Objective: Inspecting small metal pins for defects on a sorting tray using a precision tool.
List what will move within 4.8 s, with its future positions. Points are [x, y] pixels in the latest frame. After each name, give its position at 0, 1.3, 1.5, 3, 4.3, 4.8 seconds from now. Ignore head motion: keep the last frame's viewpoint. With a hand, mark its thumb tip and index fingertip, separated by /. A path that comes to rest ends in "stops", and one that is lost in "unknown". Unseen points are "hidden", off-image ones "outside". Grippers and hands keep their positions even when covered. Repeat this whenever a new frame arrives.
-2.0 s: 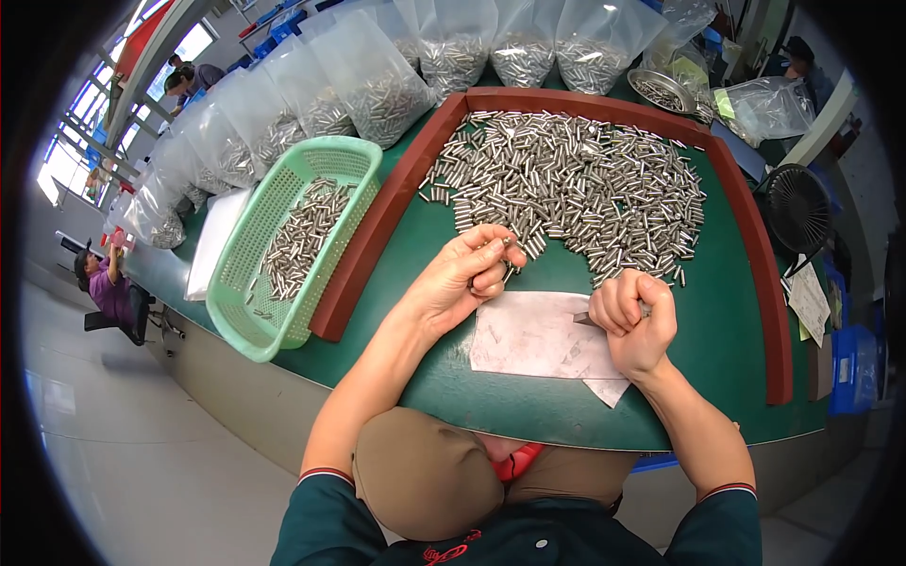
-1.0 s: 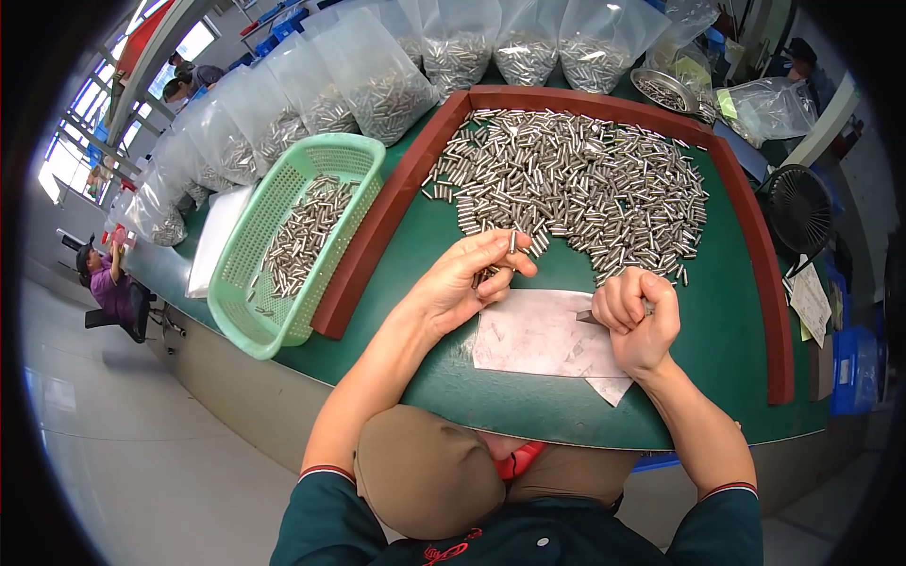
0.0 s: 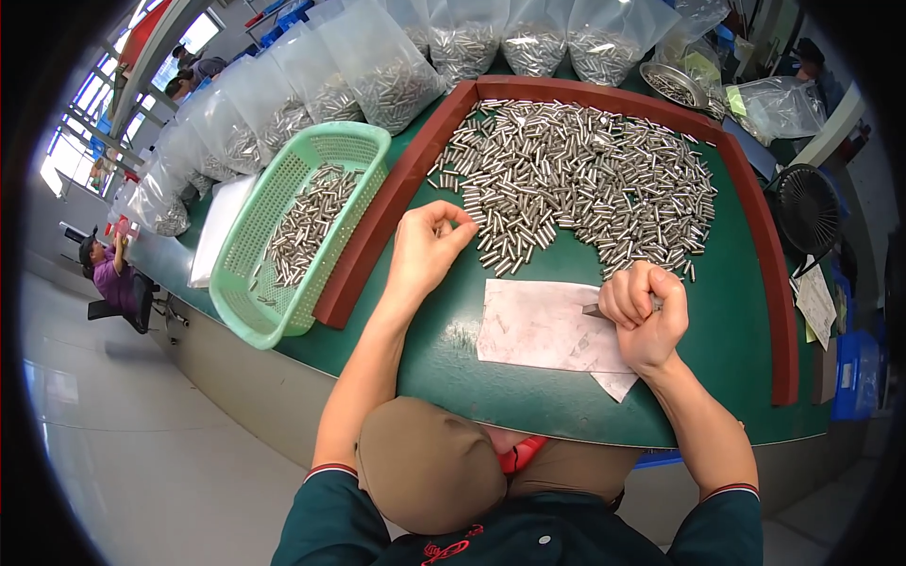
small metal pin: hidden hidden hidden [512, 251] hidden [568, 311]
left hand: [468, 223]/[460, 230] [485, 225]/[497, 214] [489, 222]/[501, 221] [504, 246]/[510, 252] unknown

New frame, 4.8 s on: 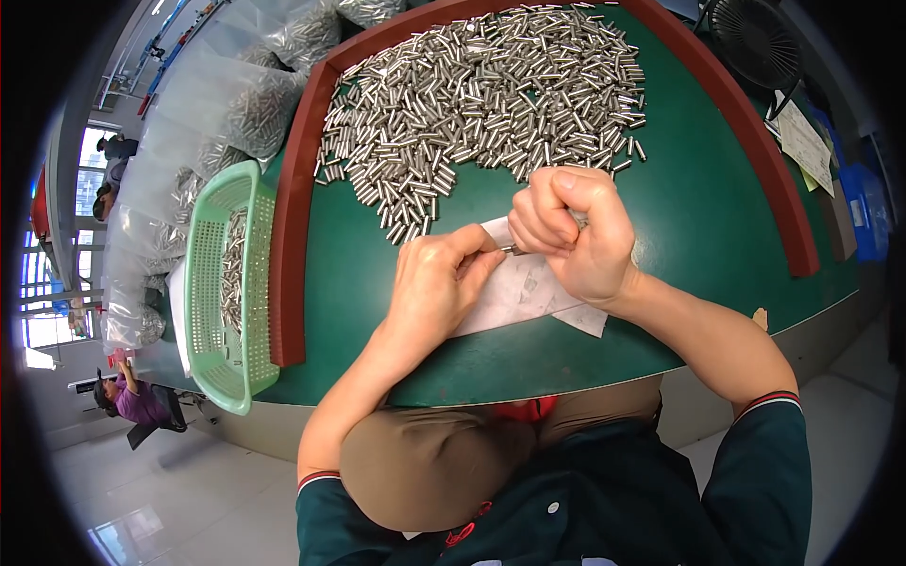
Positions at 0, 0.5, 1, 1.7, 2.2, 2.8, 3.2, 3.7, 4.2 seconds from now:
small metal blade tool: [518, 250] [531, 240] [544, 230] [522, 241] [510, 250] [564, 198] [555, 204] hidden hidden
small metal pin: [505, 249] [501, 250] [494, 247] [441, 213] hidden hidden hidden hidden hidden
left hand: [491, 256]/[481, 253] [492, 255]/[479, 256] [486, 254]/[474, 254] [425, 214]/[444, 205] [166, 279]/[172, 266] [361, 203]/[350, 205] [377, 170]/[370, 168] [377, 171]/[369, 168] [381, 161]/[375, 161]
right hand: [554, 175]/[574, 234] [529, 187]/[556, 238] [556, 158]/[579, 211] [565, 186]/[589, 233] [568, 251]/[594, 276] [563, 305]/[597, 291] [550, 312]/[576, 296] [540, 299]/[560, 288] [532, 311]/[550, 299]

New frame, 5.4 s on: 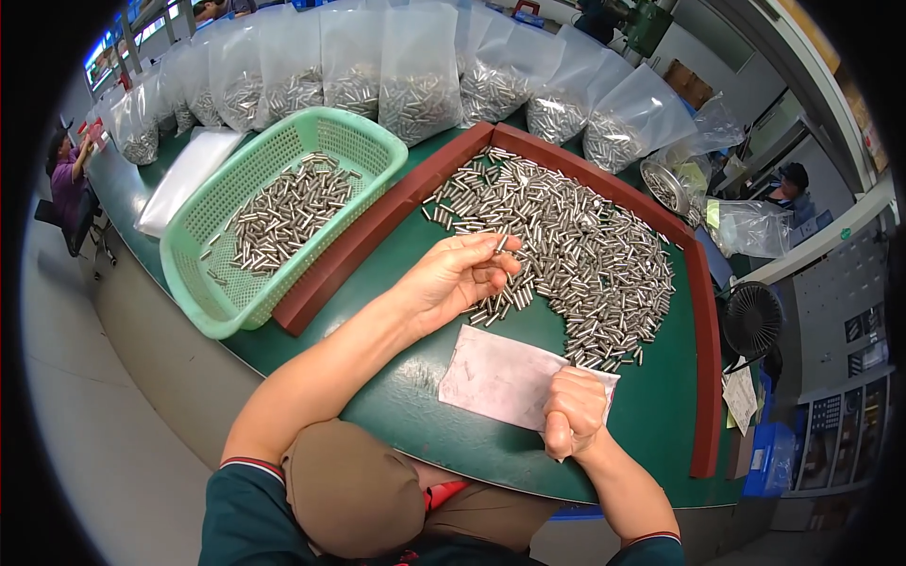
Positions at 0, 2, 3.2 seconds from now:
left hand: [494, 240]/[512, 244] [478, 231]/[487, 228] [451, 213]/[460, 240]

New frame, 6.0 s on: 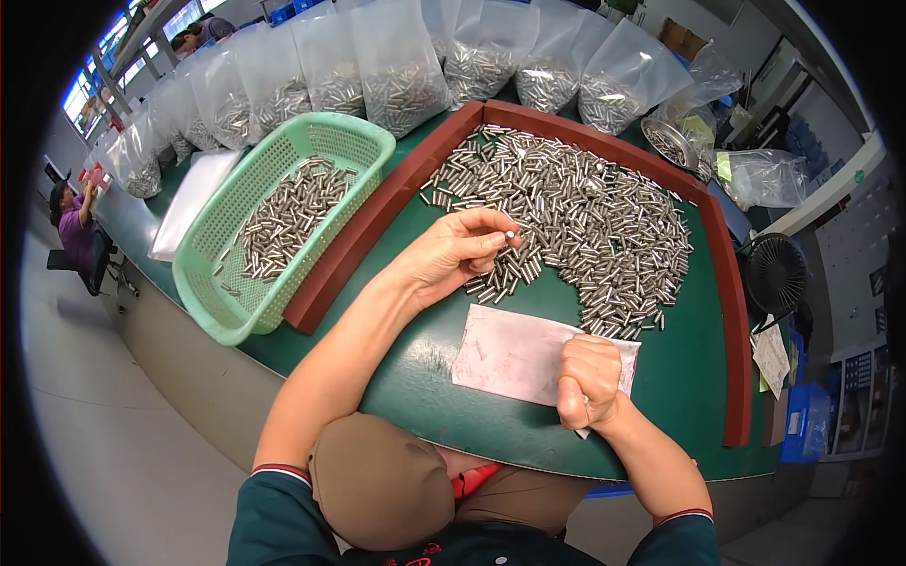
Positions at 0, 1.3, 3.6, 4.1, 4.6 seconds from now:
left hand: [501, 241]/[507, 229] [495, 247]/[486, 242] [485, 253]/[479, 247] [490, 226]/[488, 228] [494, 242]/[502, 236]

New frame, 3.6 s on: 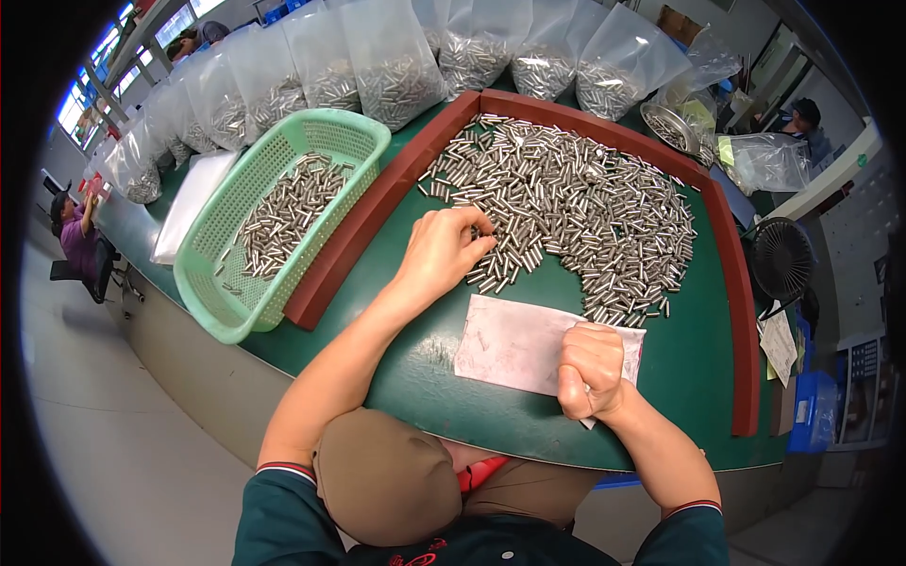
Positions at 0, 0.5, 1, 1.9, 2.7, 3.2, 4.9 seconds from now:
small metal blade tool: hidden hidden hidden [592, 345] [587, 347] hidden [571, 341]
small metal pin: hidden [498, 227] [503, 232] [552, 341] [550, 341] hidden hidden
left hand: [485, 243]/[478, 237] [489, 215]/[486, 217] [492, 231]/[500, 224] [542, 341]/[534, 335] [536, 342]/[528, 340] [542, 340]/[532, 336] [455, 206]/[467, 236]

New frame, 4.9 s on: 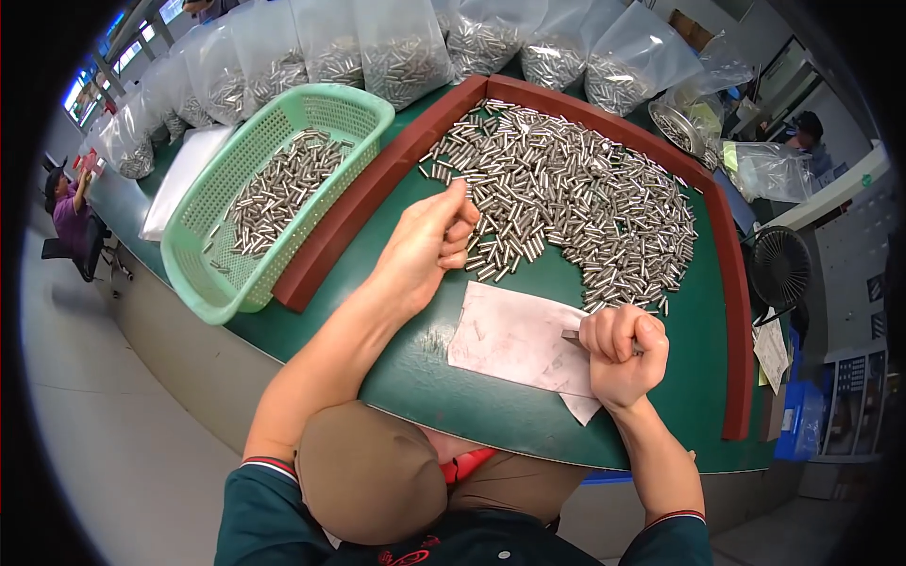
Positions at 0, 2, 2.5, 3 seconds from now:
left hand: [459, 189]/[469, 220] [501, 225]/[514, 231] [488, 208]/[499, 239] [506, 281]/[500, 267]

